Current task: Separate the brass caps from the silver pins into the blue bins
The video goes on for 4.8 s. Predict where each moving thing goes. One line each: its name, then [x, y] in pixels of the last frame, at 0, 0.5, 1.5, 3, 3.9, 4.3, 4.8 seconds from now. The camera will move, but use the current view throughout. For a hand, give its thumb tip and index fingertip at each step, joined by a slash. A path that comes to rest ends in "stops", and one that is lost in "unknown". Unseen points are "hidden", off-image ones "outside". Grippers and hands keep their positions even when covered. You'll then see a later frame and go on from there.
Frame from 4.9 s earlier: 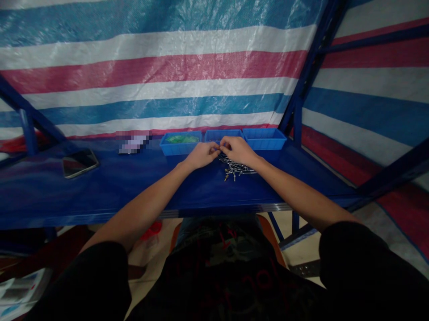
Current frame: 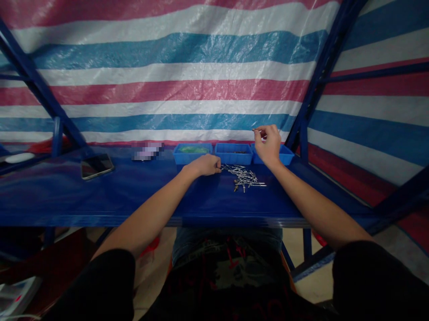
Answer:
left hand: [219, 172]/[219, 171] [225, 167]/[228, 166] [235, 181]/[237, 182] [231, 163]/[230, 161] [229, 165]/[232, 166] stops
right hand: [256, 132]/[253, 132] [243, 145]/[243, 146] [245, 149]/[243, 153] [234, 160]/[233, 163] [234, 158]/[233, 167] [234, 161]/[231, 166] [234, 163]/[232, 165]

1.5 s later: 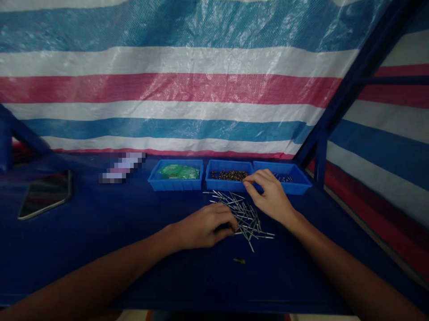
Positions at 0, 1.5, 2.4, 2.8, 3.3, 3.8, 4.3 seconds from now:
silver pin: hidden [227, 198] [228, 197] [227, 197] [228, 198] [228, 197] [237, 183]
left hand: [233, 232]/[235, 233] [227, 203]/[227, 197] [225, 201]/[228, 202] [223, 200]/[227, 203] [226, 200]/[227, 201] [228, 201]/[228, 197] [229, 202]/[229, 204]
right hand: [247, 182]/[244, 185] [231, 199]/[229, 203] [231, 194]/[229, 205] [231, 199]/[228, 204] [232, 200]/[228, 203] [232, 195]/[231, 204] [245, 186]/[240, 186]

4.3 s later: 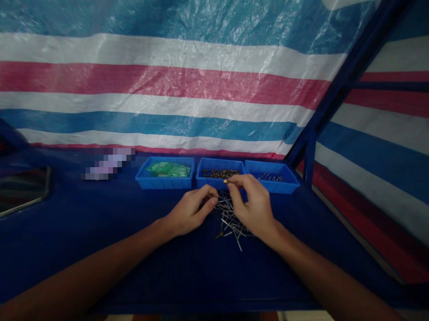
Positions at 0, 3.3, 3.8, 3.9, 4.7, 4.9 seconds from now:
silver pin with brass cap: hidden [217, 201] [218, 201] [218, 201] [214, 192] [215, 193]
left hand: [218, 200]/[218, 203] [216, 204]/[217, 202] [217, 204]/[218, 203] [218, 205]/[218, 203] [214, 193]/[217, 190] [216, 195]/[217, 191]

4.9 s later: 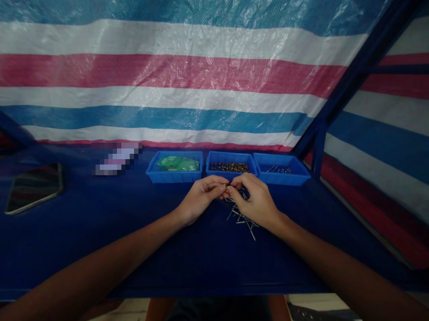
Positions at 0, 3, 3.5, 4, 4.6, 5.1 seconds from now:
left hand: [230, 188]/[229, 184] [232, 216]/[238, 211] [232, 217]/[238, 212] [230, 209]/[232, 209] [222, 186]/[222, 191] [218, 180]/[217, 189]

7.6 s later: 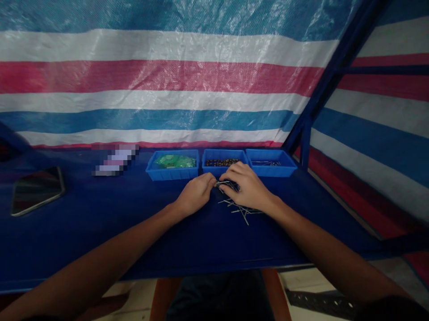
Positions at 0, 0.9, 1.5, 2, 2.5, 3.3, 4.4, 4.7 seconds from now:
silver pin: hidden hidden hidden hidden hidden [222, 183] [270, 152] hidden
right hand: [221, 186]/[221, 184] [226, 181]/[225, 184] [223, 181]/[224, 185] [226, 174]/[229, 184] [274, 144]/[278, 141] [227, 184]/[225, 185] [278, 147]/[278, 150] [251, 161]/[250, 161]

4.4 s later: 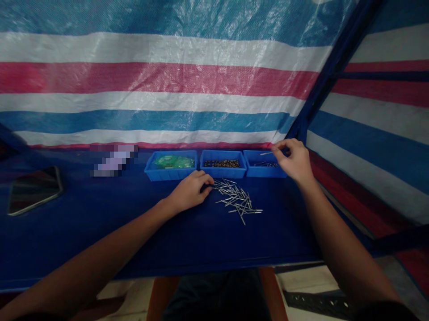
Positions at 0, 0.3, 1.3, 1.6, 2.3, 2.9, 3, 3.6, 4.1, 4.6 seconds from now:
silver pin: hidden hidden hidden hidden hidden [220, 186] [221, 185] [223, 181] [233, 169] hidden
left hand: [210, 187]/[213, 187] [213, 184]/[213, 189] [217, 185]/[215, 193] [219, 204]/[217, 204] [219, 197]/[223, 195] [218, 188]/[217, 185] [219, 189]/[218, 186] [216, 184]/[216, 184] [216, 187]/[222, 184] [220, 196]/[217, 198]
right hand: [273, 148]/[274, 151] [247, 161]/[246, 162] [233, 173]/[236, 178] [272, 149]/[275, 145] [226, 187]/[223, 181] [223, 188]/[223, 187] [223, 188]/[223, 188] [229, 179]/[231, 183] [241, 169]/[241, 173] [250, 160]/[249, 157]

